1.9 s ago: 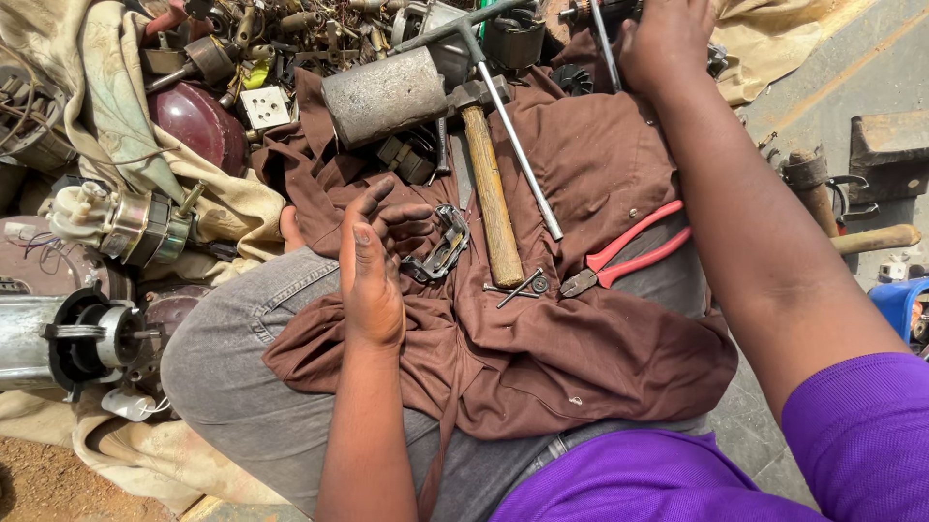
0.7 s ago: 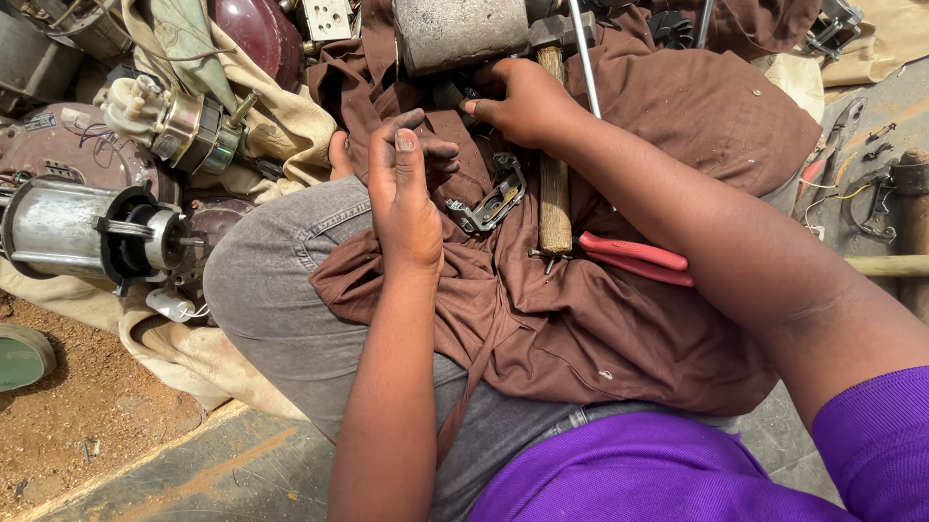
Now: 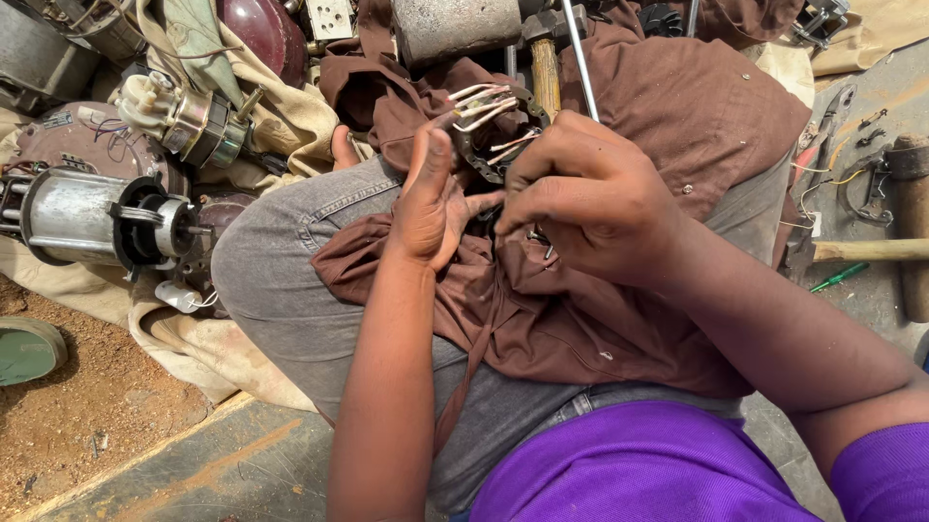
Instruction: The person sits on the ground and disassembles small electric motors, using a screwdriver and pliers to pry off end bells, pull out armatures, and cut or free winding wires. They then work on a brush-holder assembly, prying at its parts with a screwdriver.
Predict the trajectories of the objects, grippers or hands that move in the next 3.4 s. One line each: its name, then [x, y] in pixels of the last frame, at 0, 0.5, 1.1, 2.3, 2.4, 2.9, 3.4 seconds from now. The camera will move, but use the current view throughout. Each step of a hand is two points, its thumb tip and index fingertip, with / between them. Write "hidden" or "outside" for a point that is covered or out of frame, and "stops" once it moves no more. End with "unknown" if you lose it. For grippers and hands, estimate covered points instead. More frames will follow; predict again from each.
motor stator with windings and white leads: [491, 130] [463, 143] [495, 161] [394, 142] [398, 147] [388, 152] [403, 156]
red-handled combination pliers: [654, 258] [643, 280] [588, 230] [523, 223] [517, 207] [486, 226] [499, 239]
left hand: [435, 136]/[460, 108] [490, 155]/[438, 107] [504, 195]/[510, 123] [308, 150]/[372, 91] [305, 153]/[369, 96] [299, 154]/[371, 102] [363, 150]/[377, 98]
right hand: [526, 200]/[508, 196] [550, 223]/[551, 153] [589, 259]/[609, 226] [538, 276]/[524, 264] [531, 262]/[515, 248] [517, 273]/[484, 254] [514, 275]/[486, 260]

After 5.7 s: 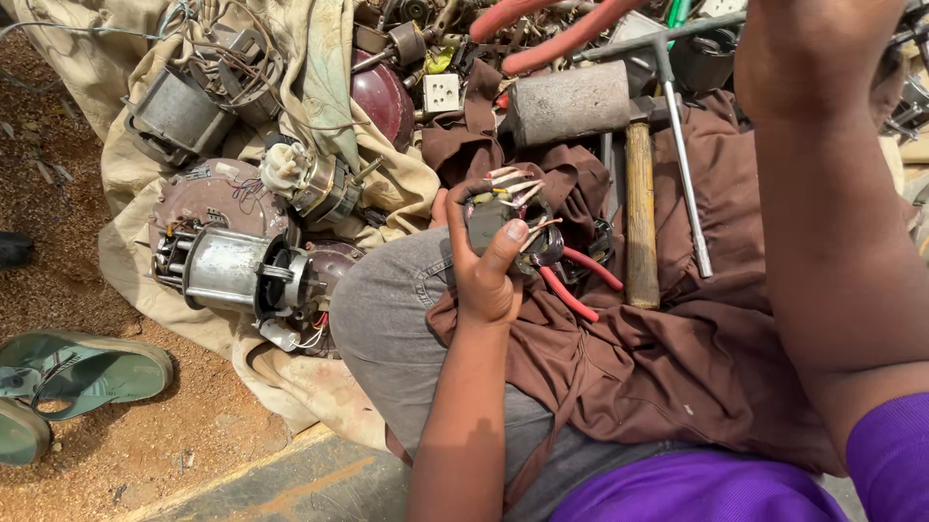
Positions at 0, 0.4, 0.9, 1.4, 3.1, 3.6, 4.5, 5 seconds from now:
motor stator with windings and white leads: [511, 225] [495, 236] [468, 230] [481, 238] [502, 239] [512, 232] [509, 225] [475, 166]
diagonal cutters with faded pink handles: hidden [645, 287] [616, 245] [593, 283] hidden hidden [641, 114] [595, 183]
left hand: [516, 228]/[485, 184] [464, 243]/[478, 178] [419, 241]/[454, 184] [434, 250]/[468, 190] [456, 246]/[488, 188] [477, 235]/[500, 180] [473, 228]/[495, 172] [437, 168]/[469, 115]
right hand: outside [679, 234]/[632, 227] [619, 309]/[611, 226] [609, 319]/[582, 322] [667, 98]/[653, 143] unknown

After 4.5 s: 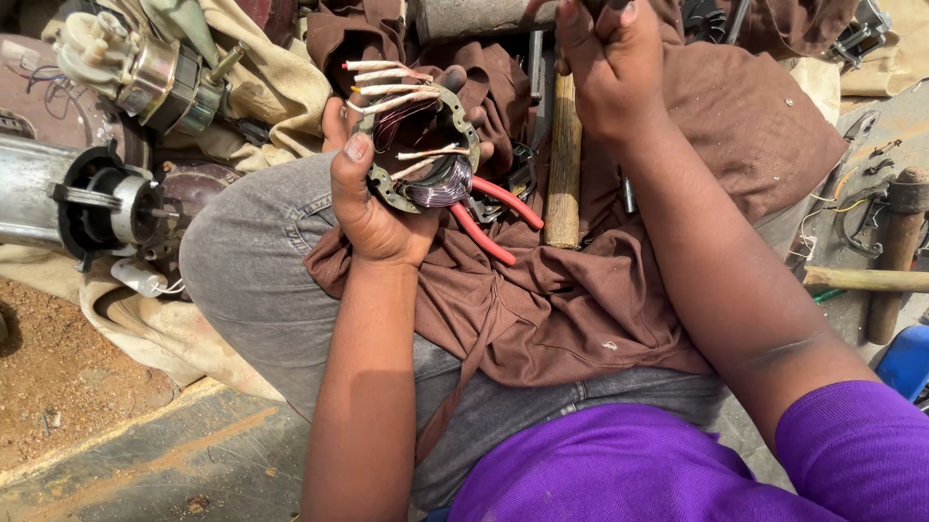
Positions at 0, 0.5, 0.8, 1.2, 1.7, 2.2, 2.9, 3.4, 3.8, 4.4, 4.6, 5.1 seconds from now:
motor stator with windings and white leads: [415, 145] [361, 61] outside [357, 15] [355, 4] [370, 18] [373, 17] [400, 36] [364, 34] [364, 43] [360, 48] [355, 37]
diagonal cutters with faded pink handles: [581, 12] [520, 101] [489, 180] [491, 158] [487, 149] [492, 141] [495, 138] [495, 168] [501, 143] [492, 150] [489, 148] [550, 62]
left hand: [363, 146]/[399, 76] [296, 56]/outside outside [281, 7]/outside outside [331, 3]/outside [339, 13]/outside [343, 23]/outside [285, 21]/outside [315, 22]/outside [312, 27]/outside [295, 16]/outside
right hand: [570, 5]/[582, 26] [513, 119]/[478, 80] [497, 222]/[451, 190] [504, 199]/[474, 174] [497, 181]/[472, 146] [487, 172]/[484, 150] [471, 188]/[487, 180] [498, 216]/[471, 170] [494, 176]/[491, 170] [491, 178]/[477, 148] [492, 178]/[476, 146] [546, 100]/[539, 65]

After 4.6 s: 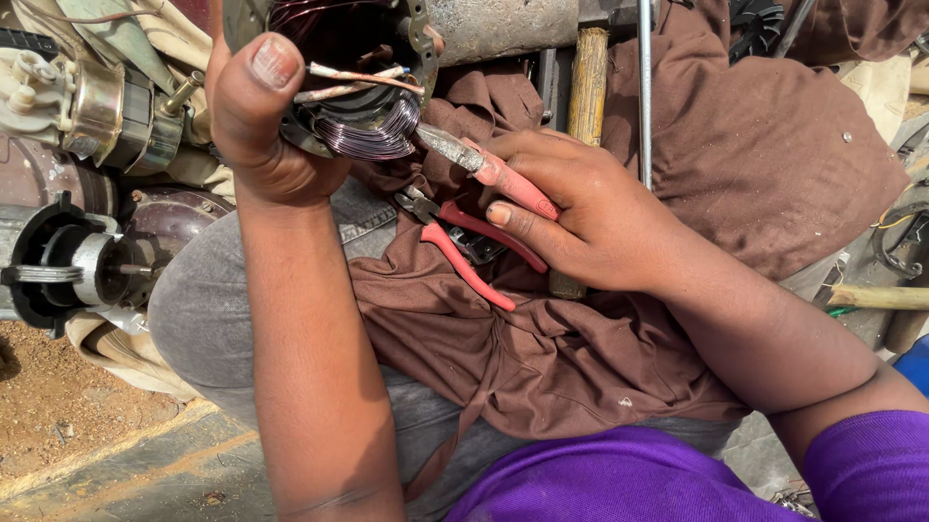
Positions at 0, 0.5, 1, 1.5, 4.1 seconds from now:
motor stator with windings and white leads: [337, 70] [331, 49] [373, 65] [376, 56] hidden
red-handled combination pliers: [464, 242] [464, 242] [464, 242] [464, 242] [770, 96]
diagonal cutters with faded pink handles: [491, 173] [568, 76] [490, 139] [494, 140] [652, 13]
metal brush-holder bracket: [479, 244] [479, 244] [479, 244] [479, 244] [729, 34]
left hand: [275, 59]/outside [252, 45]/outside [330, 86]/outside [415, 94]/outside [607, 190]/[546, 12]
right hand: [494, 215]/[476, 176] [558, 133]/[550, 92] [497, 200]/[481, 166] [493, 201]/[480, 186] [721, 83]/outside

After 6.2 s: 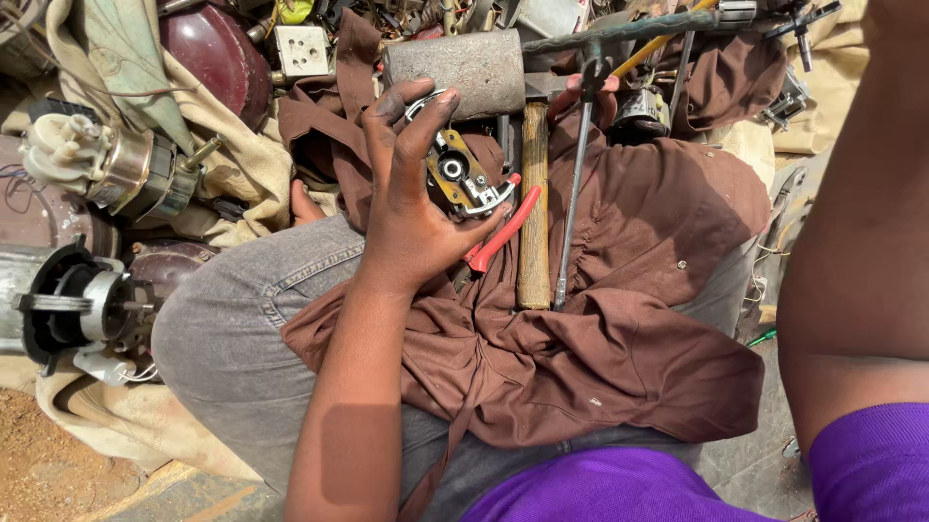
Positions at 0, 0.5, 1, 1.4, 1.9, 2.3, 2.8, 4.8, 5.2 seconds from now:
metal brush-holder bracket: [456, 164] [508, 325] [520, 288] [492, 278] [495, 284] [495, 287] [496, 287] [494, 281] [490, 276]
long yellow screwdriver with green handle: [660, 39] [725, 162] [789, 282] [708, 273] [691, 259] [691, 241] [691, 226] hidden hidden
left hand: [514, 206]/[448, 108] [552, 394]/[489, 234] [540, 335]/[514, 215] [517, 319]/[493, 209] [524, 335]/[500, 226] [515, 340]/[523, 253] [517, 341]/[524, 252] [515, 326]/[504, 208] [516, 323]/[501, 203]

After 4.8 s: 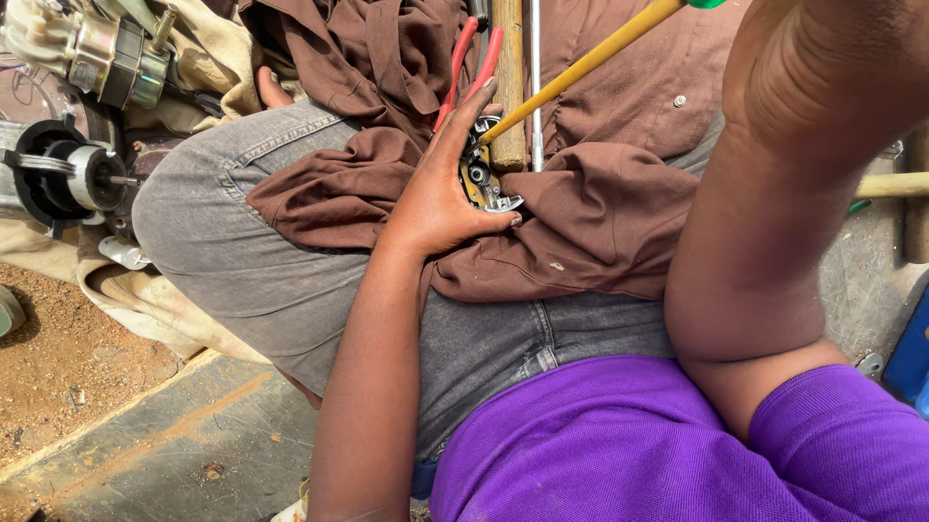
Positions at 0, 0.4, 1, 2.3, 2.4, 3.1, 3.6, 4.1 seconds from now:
metal brush-holder bracket: [486, 170] [481, 164] [472, 154] [467, 146] [467, 146] [462, 140] [451, 129] [433, 124]
long yellow screwdriver with green handle: hidden hidden [615, 1] [504, 31] [511, 25] [507, 42] [505, 52] [557, 47]
left hand: [515, 220]/[488, 84] [515, 216]/[484, 79] [513, 200]/[468, 70] [514, 190]/[454, 59] [515, 190]/[454, 58] [507, 180]/[442, 56] [509, 177]/[417, 62] [496, 163]/[471, 98]

